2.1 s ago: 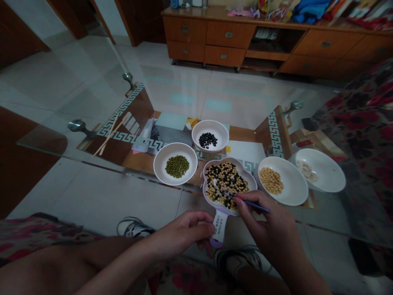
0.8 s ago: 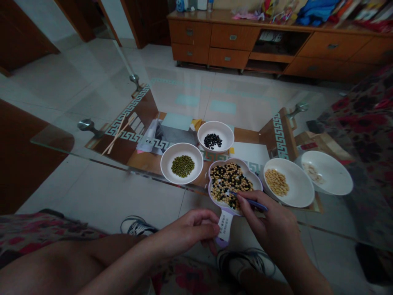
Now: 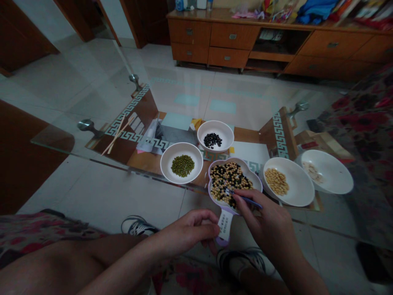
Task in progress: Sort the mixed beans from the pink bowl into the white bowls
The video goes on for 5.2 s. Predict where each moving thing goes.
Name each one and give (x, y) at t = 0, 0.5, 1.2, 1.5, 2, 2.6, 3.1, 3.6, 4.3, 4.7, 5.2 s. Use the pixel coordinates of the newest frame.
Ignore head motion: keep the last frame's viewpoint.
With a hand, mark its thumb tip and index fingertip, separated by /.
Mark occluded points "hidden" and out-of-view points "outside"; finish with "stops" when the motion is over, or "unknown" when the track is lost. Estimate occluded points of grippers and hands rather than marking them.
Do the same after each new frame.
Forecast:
pink flower-shaped bowl with handle: (233, 186) (234, 186) (233, 186) (232, 186) (232, 186) (229, 187) (229, 190) (228, 192) stops
purple tweezers: (244, 198) (243, 198) (250, 195) (262, 179) (232, 137) (262, 186) (254, 194) (233, 188) (232, 190) (233, 189) (235, 154)
left hand: (225, 228)/(223, 231) (224, 228)/(222, 231) (223, 225)/(220, 228) (223, 224)/(223, 225) (224, 220)/(224, 221) (226, 225)/(226, 222) (221, 226)/(225, 226) (221, 232)/(228, 226) (222, 232)/(230, 225) stops
right hand: (239, 198)/(236, 194) (238, 199)/(235, 193) (243, 194)/(238, 188) (251, 177)/(248, 171) (227, 138)/(226, 137) (252, 180)/(252, 178) (249, 193)/(246, 190) (233, 191)/(232, 189) (232, 191)/(231, 188) (232, 191)/(231, 187) (232, 155)/(232, 152)

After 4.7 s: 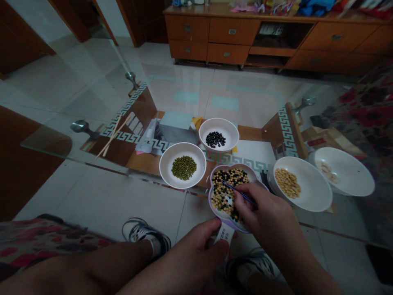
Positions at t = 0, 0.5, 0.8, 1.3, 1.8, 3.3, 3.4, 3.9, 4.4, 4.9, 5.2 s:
purple tweezers: (239, 193) (242, 154) (252, 166) (245, 204) (243, 205) (245, 205) (245, 206) (240, 207) (239, 207) (238, 193) (242, 191)
right hand: (239, 195)/(237, 191) (239, 155)/(238, 152) (246, 165)/(246, 161) (243, 205)/(241, 204) (242, 206)/(238, 204) (243, 205)/(239, 203) (241, 207)/(237, 205) (239, 208)/(235, 207) (238, 208)/(235, 207) (233, 193)/(227, 186) (234, 192)/(227, 183)

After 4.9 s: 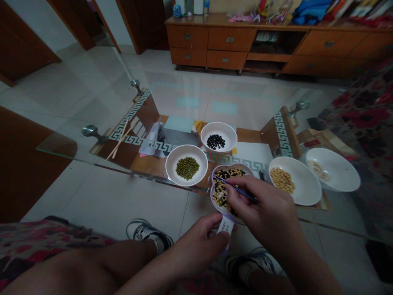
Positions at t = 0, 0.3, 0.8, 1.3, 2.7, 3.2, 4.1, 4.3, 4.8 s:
purple tweezers: (236, 188) (240, 187) (245, 206) (240, 203) (243, 196) (239, 202) (239, 202) (238, 202) (237, 190)
right hand: (232, 189)/(226, 183) (233, 187)/(227, 180) (244, 207)/(241, 207) (242, 205)/(238, 206) (240, 197)/(236, 195) (239, 204)/(236, 204) (238, 203)/(234, 203) (238, 203)/(234, 203) (233, 189)/(227, 185)

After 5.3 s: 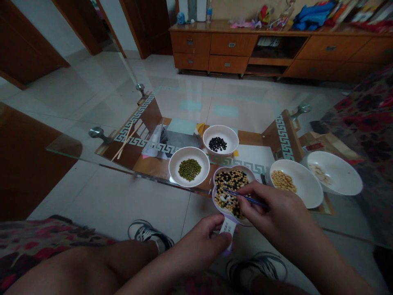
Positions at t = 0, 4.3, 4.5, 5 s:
purple tweezers: (247, 198) outside (278, 222) (255, 210)
left hand: (236, 234)/(240, 231) (233, 244)/(229, 223) (232, 240)/(228, 223) (235, 233)/(234, 232)
right hand: (242, 197)/(239, 196) outside/(271, 287) (268, 216)/(257, 207) (256, 211)/(245, 201)

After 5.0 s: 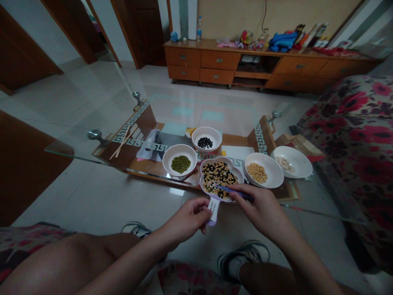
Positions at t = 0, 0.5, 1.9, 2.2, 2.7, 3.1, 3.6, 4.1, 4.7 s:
purple tweezers: (233, 192) (226, 193) (225, 190) (226, 190) (225, 190) (225, 191) (225, 191) (226, 191) (209, 172)
right hand: (233, 192)/(226, 187) (225, 194)/(222, 192) (226, 192)/(222, 189) (227, 191)/(224, 188) (226, 192)/(223, 190) (226, 193)/(223, 190) (226, 193)/(223, 190) (226, 193)/(223, 189) (207, 173)/(204, 169)

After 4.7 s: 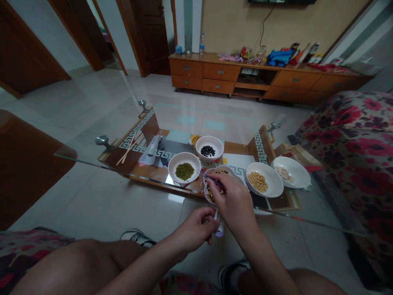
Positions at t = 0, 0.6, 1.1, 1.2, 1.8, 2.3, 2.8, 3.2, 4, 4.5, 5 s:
purple tweezers: (212, 180) (230, 202) (227, 201) (227, 201) (227, 201) (227, 201) (228, 197) (209, 176) (226, 198) stops
right hand: (211, 181)/(208, 177) (230, 204)/(228, 203) (227, 203)/(223, 202) (226, 203)/(223, 202) (226, 203)/(222, 202) (226, 203)/(222, 202) (226, 198)/(222, 195) (209, 177)/(205, 173) (225, 199)/(223, 197) stops

